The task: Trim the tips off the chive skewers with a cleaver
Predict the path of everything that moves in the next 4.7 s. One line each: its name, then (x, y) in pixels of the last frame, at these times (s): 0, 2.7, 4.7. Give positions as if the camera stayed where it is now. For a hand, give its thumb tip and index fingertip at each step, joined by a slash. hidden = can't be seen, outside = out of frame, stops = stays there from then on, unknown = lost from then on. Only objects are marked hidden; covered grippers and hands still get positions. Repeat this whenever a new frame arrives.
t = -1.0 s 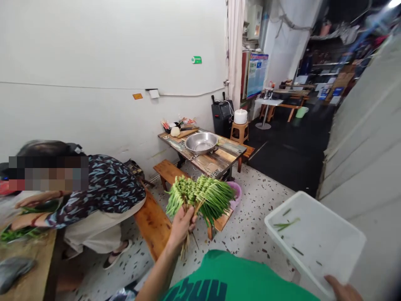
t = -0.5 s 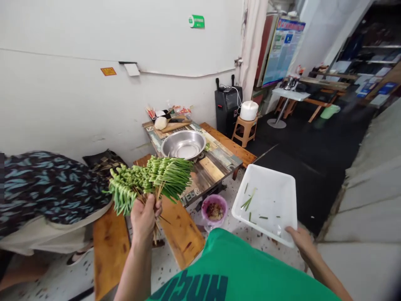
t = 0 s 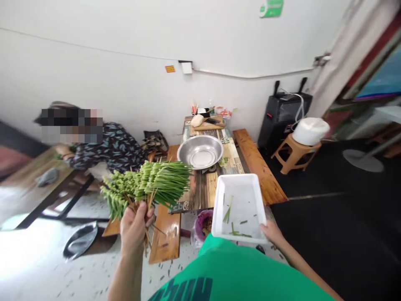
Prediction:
bunch of chive skewers: (147, 186) (233, 191) (210, 161)
white plastic tray: (239, 207) (218, 161) (205, 100)
loose chive scraps: (229, 216) (195, 186) (195, 186)
left hand: (150, 199)/(144, 209) (247, 182)/(259, 195) (220, 157)/(224, 169)
right hand: (260, 226)/(258, 228) (212, 141)/(212, 143) (208, 107)/(208, 108)

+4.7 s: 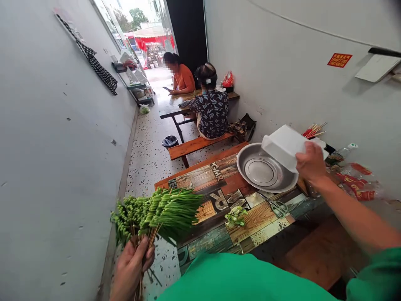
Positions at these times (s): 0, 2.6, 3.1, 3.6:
bunch of chive skewers: (155, 216) hidden hidden (70, 297)
white plastic tray: (291, 148) (198, 184) stops
right hand: (299, 157)/(298, 158) (203, 181)/(203, 178) unknown

